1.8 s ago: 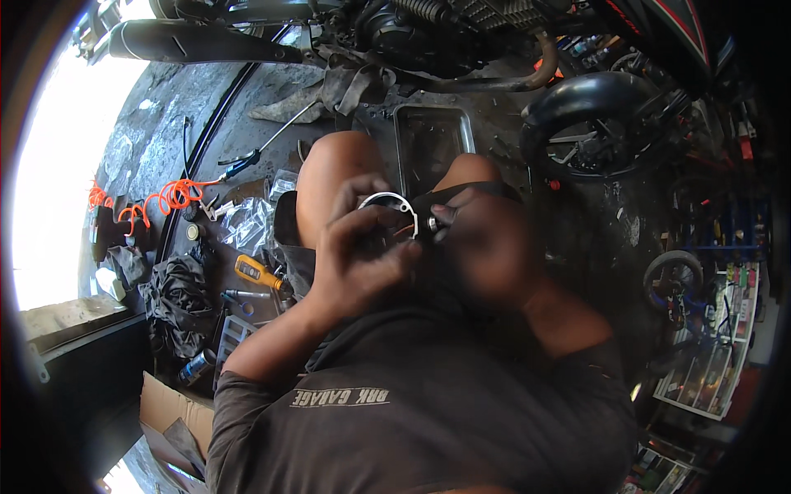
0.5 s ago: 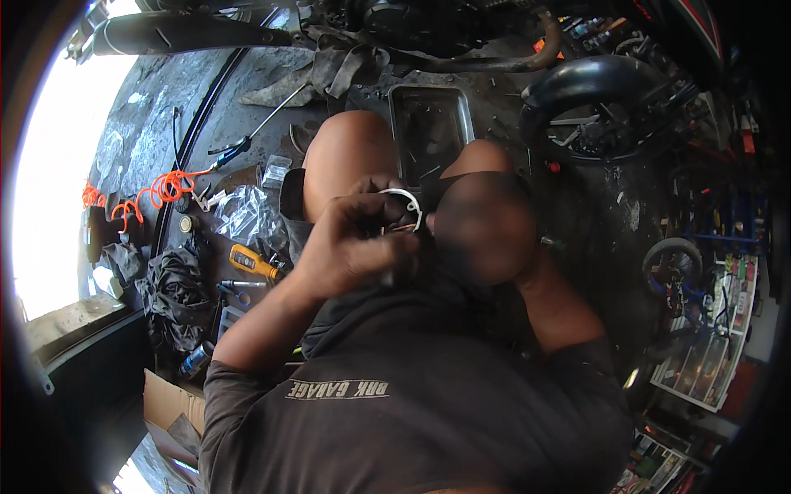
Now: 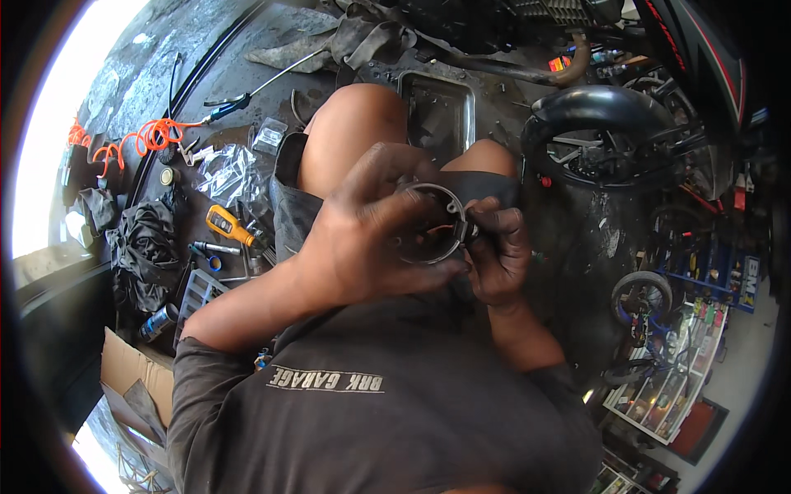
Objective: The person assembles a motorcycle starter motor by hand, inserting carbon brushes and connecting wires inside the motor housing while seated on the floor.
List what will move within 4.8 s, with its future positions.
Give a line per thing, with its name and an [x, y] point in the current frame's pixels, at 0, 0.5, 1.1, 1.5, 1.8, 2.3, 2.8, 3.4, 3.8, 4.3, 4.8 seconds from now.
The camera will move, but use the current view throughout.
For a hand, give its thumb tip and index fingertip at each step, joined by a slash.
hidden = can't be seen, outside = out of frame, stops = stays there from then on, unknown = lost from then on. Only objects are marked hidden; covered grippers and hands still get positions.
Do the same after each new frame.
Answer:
round metal starter motor end housing with copper brush lead: [428, 224] [403, 210] [416, 211] [414, 214] [415, 222] [397, 211] [393, 201] [378, 138] [396, 167] [397, 182] [406, 176]
small shiny metal socket: [476, 231] [450, 223] [463, 227] [473, 229] [478, 242] [450, 237] hidden hidden hidden [446, 195] hidden
left hand: [432, 249]/[431, 207] [418, 243]/[420, 211] [435, 277]/[407, 169] [431, 283]/[392, 182] [431, 304]/[372, 164] [431, 258]/[413, 218] [421, 237]/[409, 207] [417, 171]/[397, 141] [435, 210]/[407, 180] [436, 208]/[405, 179] [440, 227]/[411, 190]
right hand: [463, 237]/[472, 218] [451, 230]/[440, 210] [465, 238]/[467, 207] [463, 244]/[469, 213] [462, 261]/[475, 226] [446, 247]/[454, 217] [457, 239]/[438, 211] [447, 182]/[453, 163] [452, 213]/[444, 195] [441, 210]/[443, 192] [454, 220]/[451, 206]

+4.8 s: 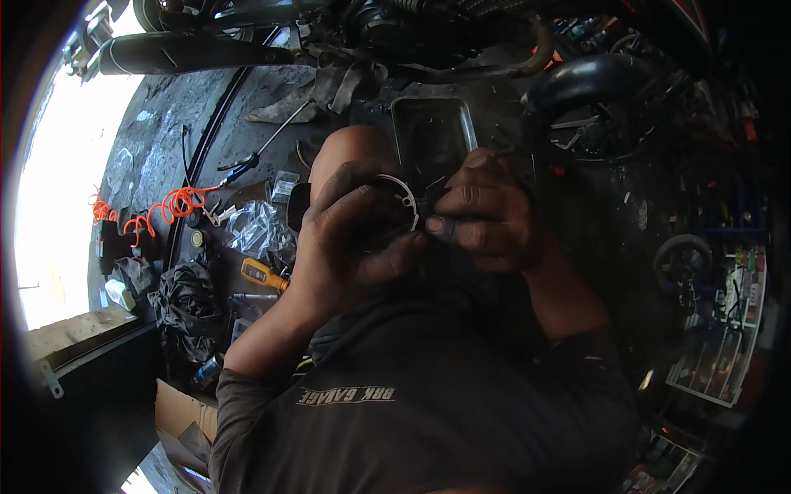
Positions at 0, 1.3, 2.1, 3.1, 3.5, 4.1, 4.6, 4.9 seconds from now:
round metal starter motor end housing with copper brush lead: [384, 207] [385, 202] [400, 232] [412, 241] [362, 168] [375, 154] [414, 132] [422, 140]
small shiny metal socket: hidden hidden [451, 247] [465, 247] [533, 181] [519, 153] [505, 129] [492, 133]
left hand: [423, 247]/[394, 219] [423, 233]/[394, 203] [432, 249]/[415, 222] [445, 261]/[426, 233] [416, 200]/[384, 175] [436, 222]/[381, 140] [425, 191]/[410, 97] [432, 181]/[420, 120]
right hand: [441, 237]/[427, 226] [441, 227]/[442, 206] [447, 251]/[440, 233] [456, 258]/[462, 241] [502, 209]/[516, 177] [421, 185]/[429, 135] [461, 149]/[464, 101] [436, 166]/[435, 142]

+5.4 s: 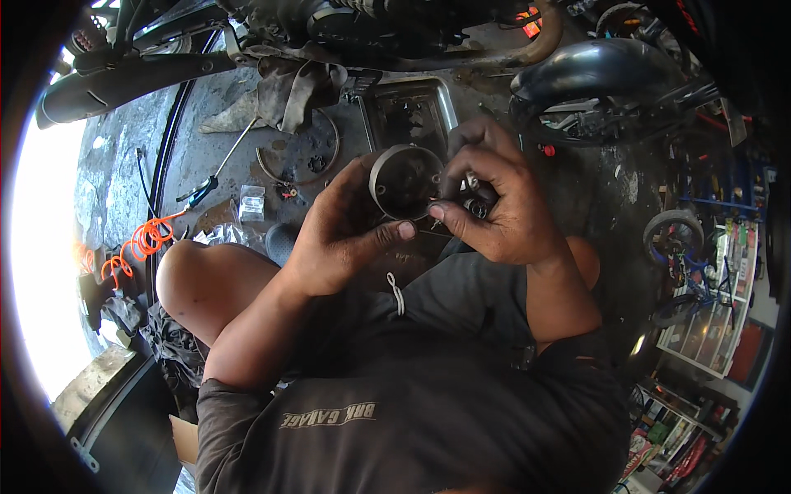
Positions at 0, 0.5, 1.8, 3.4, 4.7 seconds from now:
round metal starter motor end housing with copper brush lead: [407, 183] [408, 192] [418, 219] [368, 216] [159, 172]
small shiny metal socket: [472, 183] [429, 199] [460, 230] hidden hidden
left hand: [413, 231]/[404, 156] [416, 232]/[394, 171] [422, 268]/[417, 196] [371, 275]/[368, 182] [181, 203]/[144, 142]
right hand: [434, 213]/[443, 182] [418, 206]/[419, 183] [448, 237]/[438, 219] [399, 232]/[390, 227] [375, 218]/[382, 214]

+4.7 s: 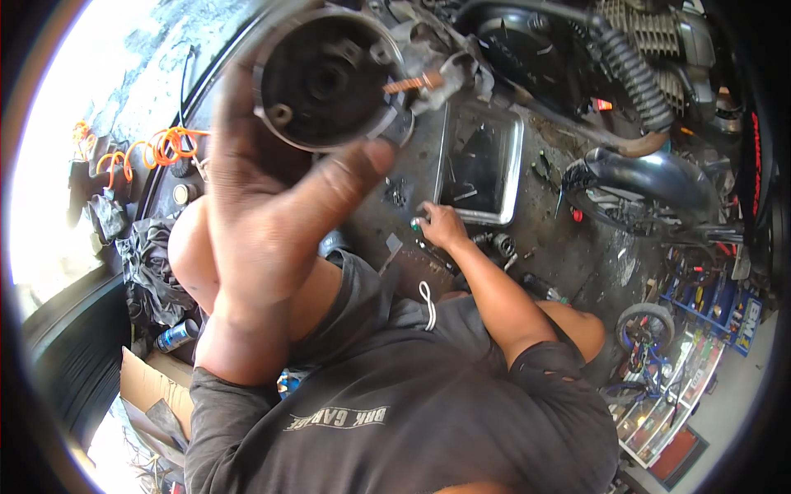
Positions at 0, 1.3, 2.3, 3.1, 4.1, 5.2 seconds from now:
round metal starter motor end housing with copper brush lead: [328, 80] [375, 59] [502, 232] [518, 245] [518, 248] [511, 248]
small metal brush holder: hidden hidden [551, 245] [555, 261] hidden hidden
left hand: [365, 145]/[304, 26] [422, 108]/[361, 12] [497, 278]/[506, 193] [507, 290]/[524, 211] [514, 293]/[522, 214] [507, 294]/[510, 214]
right hand: [415, 218]/[422, 216] [384, 153]/[389, 140] [565, 250]/[575, 231] [539, 249]/[549, 241] [522, 273]/[544, 243] [529, 255]/[545, 237]

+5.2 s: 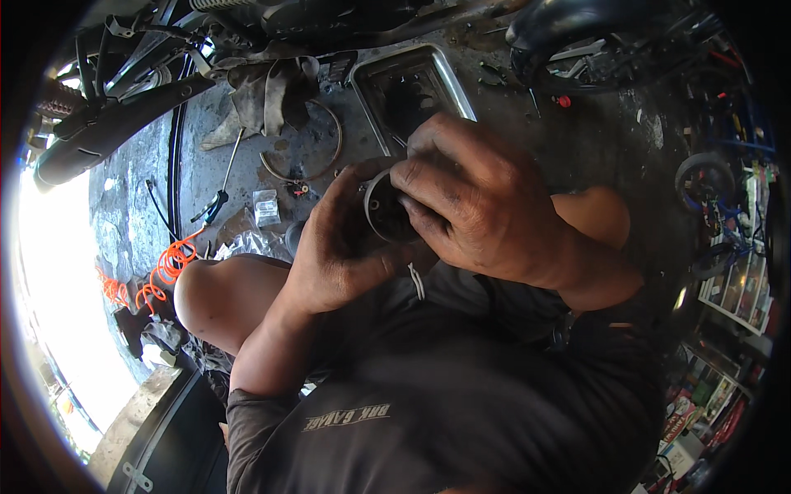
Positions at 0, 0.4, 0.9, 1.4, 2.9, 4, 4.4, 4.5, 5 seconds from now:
round metal starter motor end housing with copper brush lead: [397, 205] [392, 205] [393, 203] [397, 203] [384, 188] [390, 193] [396, 195] stops
small metal brush holder: hidden hidden hidden hidden [397, 195] [421, 199] [429, 201] [431, 202] hidden
left hand: [409, 258]/[389, 168] [410, 260]/[391, 167] [409, 256]/[389, 166] [413, 254]/[394, 163] [397, 240]/[379, 155] [404, 244]/[384, 155] [408, 245]/[388, 160] unknown
right hand: [421, 201]/[402, 178] [413, 198]/[407, 184] [417, 199]/[406, 177] [422, 192]/[419, 182] [416, 215]/[399, 196] [437, 213]/[414, 186] [426, 221]/[400, 180] [424, 220]/[399, 177] [421, 212]/[402, 173]

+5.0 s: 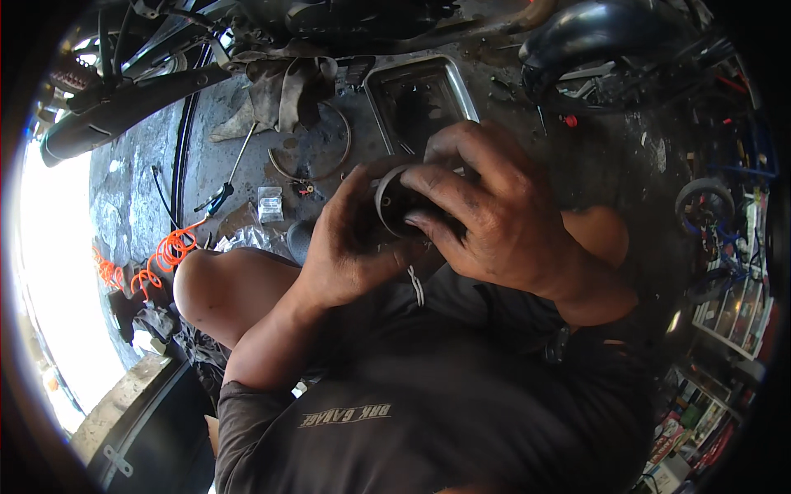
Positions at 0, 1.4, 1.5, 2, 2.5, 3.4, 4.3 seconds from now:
round metal starter motor end housing with copper brush lead: [409, 201] [188, 164] [186, 172] [185, 160] [187, 167] [180, 157] [202, 157]
left hand: [418, 255]/[404, 165] [195, 211]/[197, 140] [182, 219]/[186, 153] [182, 200]/[184, 147] [188, 205]/[189, 135] [183, 191]/[188, 131] [214, 195]/[196, 128]
right hand: [429, 217]/[414, 177] [412, 197]/[404, 181] [387, 204]/[383, 194] [353, 200]/[353, 196] [358, 202]/[357, 191] [350, 203]/[354, 198] [349, 208]/[349, 198]

